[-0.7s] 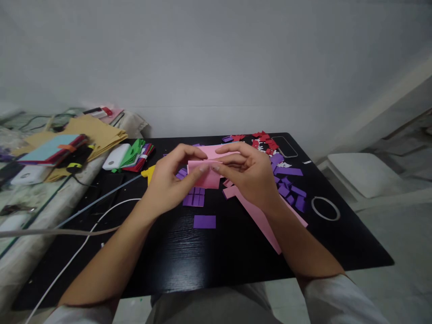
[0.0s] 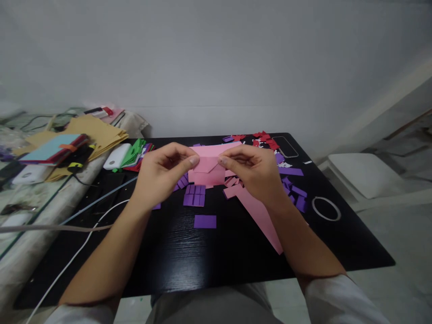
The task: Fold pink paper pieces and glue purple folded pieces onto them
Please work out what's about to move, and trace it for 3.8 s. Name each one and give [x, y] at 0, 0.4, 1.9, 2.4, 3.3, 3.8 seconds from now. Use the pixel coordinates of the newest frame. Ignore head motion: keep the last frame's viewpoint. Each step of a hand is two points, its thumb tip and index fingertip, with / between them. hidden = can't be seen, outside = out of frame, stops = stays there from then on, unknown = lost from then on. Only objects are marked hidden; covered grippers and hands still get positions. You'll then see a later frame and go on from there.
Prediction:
small folded pink paper: [209, 169] [215, 151] [210, 164] [209, 165] [209, 169] [210, 170]
left hand: [198, 157]/[195, 158] [199, 158]/[195, 143] [193, 162]/[200, 165] [206, 168]/[204, 158] [201, 165]/[201, 169] [203, 166]/[203, 170]
right hand: [219, 158]/[221, 159] [229, 145]/[235, 138] [231, 162]/[216, 161] [211, 167]/[214, 154] [211, 166]/[215, 166] [213, 163]/[215, 167]

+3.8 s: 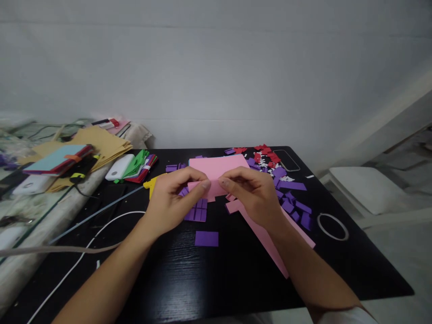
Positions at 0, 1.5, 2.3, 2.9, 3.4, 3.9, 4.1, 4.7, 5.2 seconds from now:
small folded pink paper: [215, 187] [214, 189] [216, 177] [211, 184] [214, 177] [211, 195] [212, 193] stops
left hand: [208, 183]/[207, 187] [209, 180]/[209, 179] [202, 175]/[202, 168] [196, 169]/[203, 165] [211, 180]/[203, 162] [212, 185]/[212, 177] [213, 182]/[210, 177] stops
right hand: [219, 181]/[220, 185] [217, 186]/[218, 198] [221, 169]/[209, 164] [216, 178]/[218, 178] [214, 179]/[224, 160] [209, 193]/[216, 180] [210, 190]/[214, 176] [212, 187]/[220, 177] [213, 186]/[216, 177]

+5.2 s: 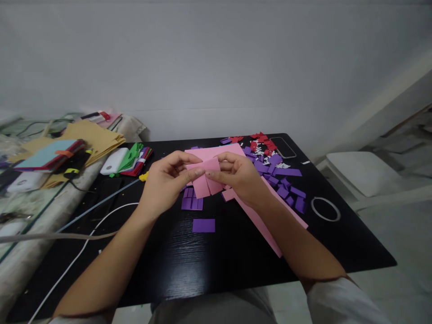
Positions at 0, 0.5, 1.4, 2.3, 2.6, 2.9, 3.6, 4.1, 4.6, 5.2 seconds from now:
small folded pink paper: [205, 178] [209, 180] [207, 171] [224, 236] [222, 234] [223, 234] [224, 236] [224, 241] [221, 244] [221, 246]
flat purple paper rectangle: [204, 225] [204, 225] [204, 225] [189, 221] stops
left hand: [205, 170]/[201, 163] [203, 173]/[200, 178] [203, 172]/[196, 179] [200, 240]/[200, 221] [219, 262]/[227, 244] [223, 262]/[227, 240] [224, 261]/[226, 239] [220, 263]/[226, 248] [220, 262]/[217, 247] [219, 260]/[217, 244]
right hand: [204, 173]/[209, 165] [202, 180]/[209, 163] [206, 175]/[214, 158] [231, 233]/[224, 217] [231, 239]/[221, 240] [238, 243]/[226, 236] [240, 247]/[227, 235] [237, 249]/[224, 236] [227, 261]/[223, 238] [227, 260]/[224, 243]

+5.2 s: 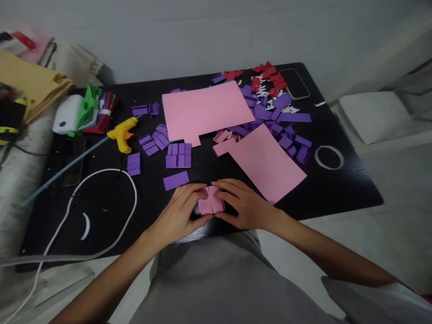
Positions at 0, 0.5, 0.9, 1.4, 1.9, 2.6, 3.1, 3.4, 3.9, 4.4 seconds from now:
left hand: [209, 213]/[207, 200] [209, 213]/[207, 199] [209, 213]/[207, 200] [209, 213]/[210, 194] [209, 208]/[212, 191] [209, 209]/[212, 191] [210, 208]/[211, 190] stops

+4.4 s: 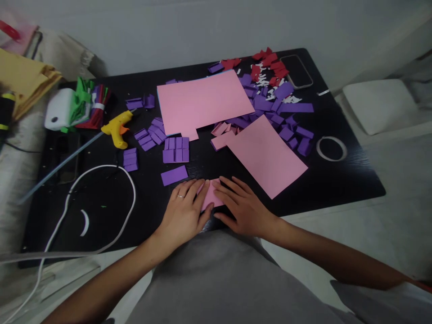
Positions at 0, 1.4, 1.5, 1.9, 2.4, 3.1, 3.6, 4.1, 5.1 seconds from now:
yellow hot glue gun: [116, 127] [116, 127] [116, 127] [116, 127] [116, 127] [116, 127] [116, 127] [115, 127] [141, 165]
left hand: [211, 203]/[210, 183] [210, 203]/[211, 183] [210, 203]/[211, 182] [209, 202]/[211, 183] [205, 222]/[209, 206] [193, 224]/[199, 204] unknown
right hand: [216, 213]/[212, 192] [221, 196]/[217, 184] [221, 197]/[217, 183] [221, 203]/[207, 199] [222, 202]/[208, 199] [218, 202]/[201, 189] [215, 200]/[193, 194] [217, 199]/[197, 194] [215, 197]/[197, 192]

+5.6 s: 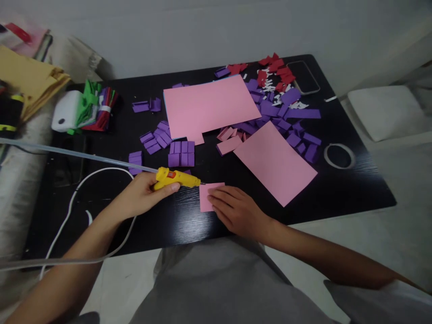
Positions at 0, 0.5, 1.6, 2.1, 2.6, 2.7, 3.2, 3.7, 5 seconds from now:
yellow hot glue gun: [166, 176] [182, 181] [173, 181] [166, 185] [183, 201] [183, 201] [175, 201] [172, 200] [108, 140]

